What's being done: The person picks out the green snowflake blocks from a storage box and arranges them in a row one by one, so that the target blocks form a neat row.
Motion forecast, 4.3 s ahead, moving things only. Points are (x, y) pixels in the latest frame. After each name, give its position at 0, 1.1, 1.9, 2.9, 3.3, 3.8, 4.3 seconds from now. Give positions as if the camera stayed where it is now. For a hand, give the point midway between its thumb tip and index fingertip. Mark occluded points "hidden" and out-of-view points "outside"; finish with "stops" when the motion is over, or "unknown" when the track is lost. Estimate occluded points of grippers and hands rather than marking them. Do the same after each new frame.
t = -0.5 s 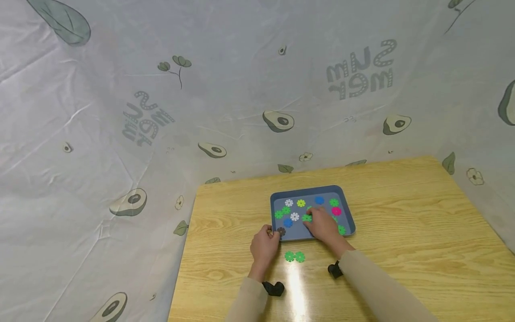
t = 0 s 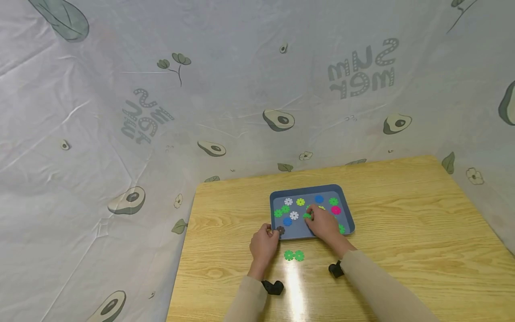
green snowflake block: (307, 216) (310, 226) (309, 248) (309, 252) stops
right hand: (311, 216) (315, 224) (313, 247) (313, 251) (312, 250) (306, 243) (296, 224)

